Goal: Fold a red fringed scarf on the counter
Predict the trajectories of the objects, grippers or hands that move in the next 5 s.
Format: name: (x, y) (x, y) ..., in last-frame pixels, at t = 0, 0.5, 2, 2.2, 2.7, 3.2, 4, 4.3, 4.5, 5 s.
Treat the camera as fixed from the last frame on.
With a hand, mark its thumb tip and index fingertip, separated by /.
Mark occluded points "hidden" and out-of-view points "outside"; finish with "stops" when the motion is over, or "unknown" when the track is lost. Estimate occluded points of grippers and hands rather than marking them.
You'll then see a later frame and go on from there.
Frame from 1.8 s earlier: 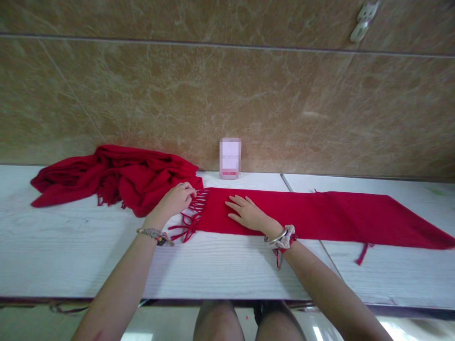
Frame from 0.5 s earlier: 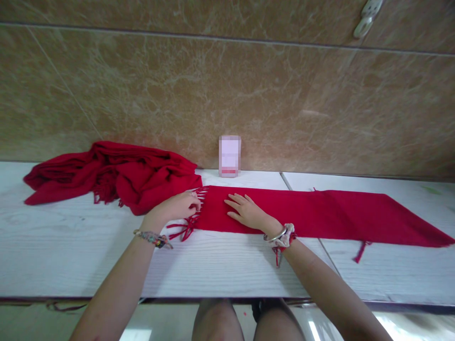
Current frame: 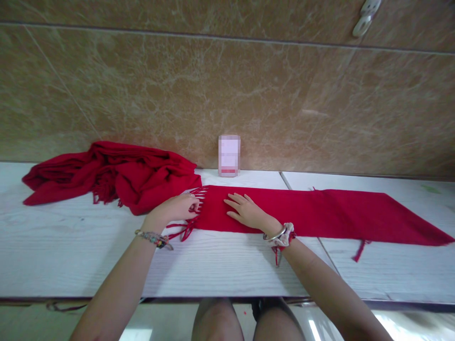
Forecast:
left hand: (192, 213)/(194, 214) (189, 210)/(189, 211) (191, 220)/(192, 219) (189, 218)/(191, 217) (185, 209)/(186, 210) (176, 204)/(181, 206) (173, 215)/(179, 215) (179, 215)/(178, 215) (186, 214)/(182, 214) (186, 216)/(185, 216)
right hand: (227, 214)/(223, 201) (227, 213)/(223, 201) (227, 214)/(223, 201) (227, 214)/(223, 201) (227, 213)/(223, 201) (219, 229)/(212, 214) (217, 231)/(209, 224) unknown

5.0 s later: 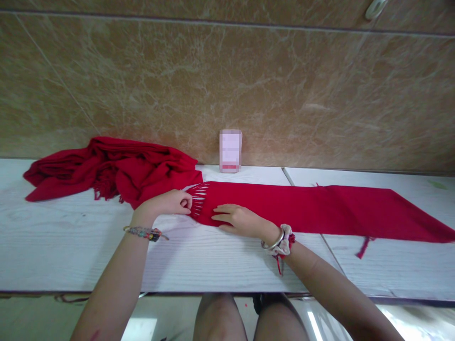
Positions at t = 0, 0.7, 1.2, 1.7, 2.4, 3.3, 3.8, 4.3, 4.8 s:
red fringed scarf: (306, 209) (303, 208) (300, 208) (283, 209) (273, 215) (261, 219) (261, 221) (300, 211) (337, 224)
left hand: (187, 212)/(186, 212) (205, 204)/(205, 190) (204, 205)/(204, 190) unknown
right hand: (218, 227)/(210, 219) (227, 212)/(229, 195) (237, 207)/(238, 192) (312, 196)/(303, 191) (318, 199)/(318, 189) (254, 248)/(248, 245) (250, 248)/(246, 250) (353, 227)/(331, 220) (427, 241)/(399, 231)

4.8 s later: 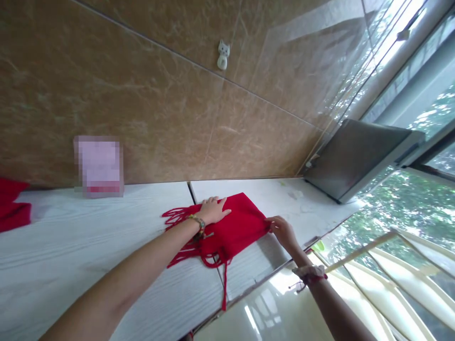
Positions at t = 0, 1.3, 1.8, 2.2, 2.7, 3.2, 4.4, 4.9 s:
red fringed scarf: (229, 228) (65, 240) (65, 240) (64, 243) (98, 244) (112, 242) (110, 240) (99, 246)
left hand: (231, 211)/(226, 198) outside/(44, 248) outside/(54, 262) outside/(71, 265) (76, 232)/(97, 214) (96, 229)/(90, 211) (89, 232)/(92, 212) (48, 218)/(57, 213)
right hand: (273, 224)/(262, 221) (137, 240)/(119, 235) (153, 235)/(131, 228) (154, 238)/(136, 234) (147, 218)/(143, 208) unknown

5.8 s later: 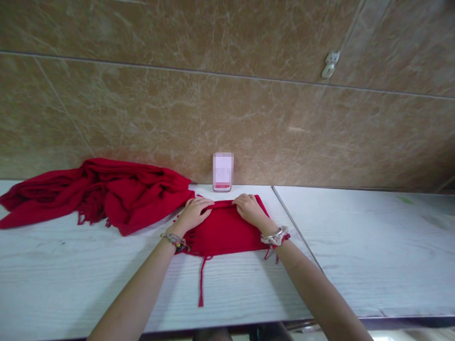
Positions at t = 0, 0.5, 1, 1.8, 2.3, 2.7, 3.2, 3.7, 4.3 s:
left hand: (209, 209)/(214, 206) (198, 202)/(201, 194) (215, 215)/(219, 206) (213, 257)/(220, 225) (222, 246)/(229, 234) (211, 237)/(224, 235) (196, 238)/(206, 241) (191, 254)/(203, 256) (227, 231)/(226, 216)
right hand: (237, 206)/(231, 206) (240, 201)/(235, 191) (231, 211)/(228, 201) (243, 246)/(234, 224) (250, 245)/(241, 234) (250, 241)/(238, 236) (268, 230)/(252, 230) (282, 238)/(256, 235) (272, 240)/(268, 245)

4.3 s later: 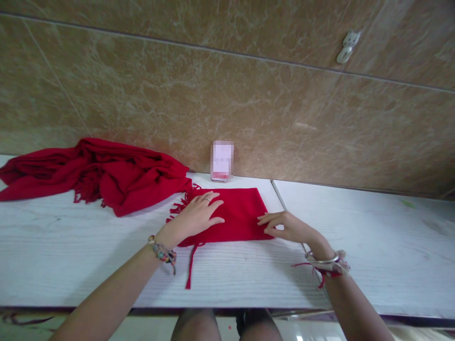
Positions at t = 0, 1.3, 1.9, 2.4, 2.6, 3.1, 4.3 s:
left hand: (220, 219)/(221, 205) (214, 212)/(211, 197) (208, 205)/(204, 192) (206, 203)/(200, 190) (202, 197)/(201, 187) (205, 203)/(204, 190) (201, 200)/(207, 191)
right hand: (265, 231)/(260, 236) (256, 201)/(253, 192) (221, 207)/(222, 195) (254, 197)/(256, 189) (242, 196)/(244, 184) (227, 209)/(229, 196) (227, 215)/(225, 201)

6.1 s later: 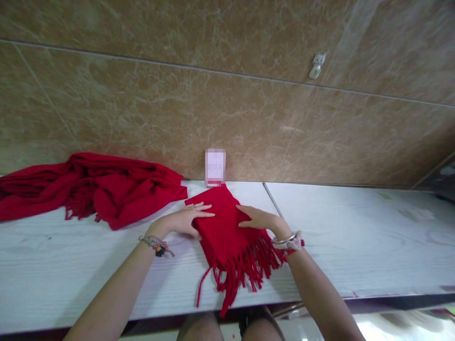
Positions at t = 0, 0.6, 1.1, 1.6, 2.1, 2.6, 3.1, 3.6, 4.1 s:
red fringed scarf: (229, 230) (233, 219) (230, 215) (230, 215) (232, 214) (232, 215) (232, 208) (233, 206) (230, 211)
left hand: (199, 236)/(215, 215) (215, 234)/(222, 213) (213, 231)/(220, 213) (215, 229)/(221, 213) (218, 217)/(221, 212) (217, 226)/(222, 213) (215, 210)/(221, 206) (216, 207)/(220, 203) (215, 205)/(218, 205)
right hand: (240, 224)/(235, 207) (235, 210)/(237, 196) (229, 213)/(229, 200) (230, 211)/(229, 201) (239, 198)/(234, 192) (241, 209)/(236, 200) (250, 199)/(245, 194) (248, 234)/(243, 230) (248, 243)/(244, 247)

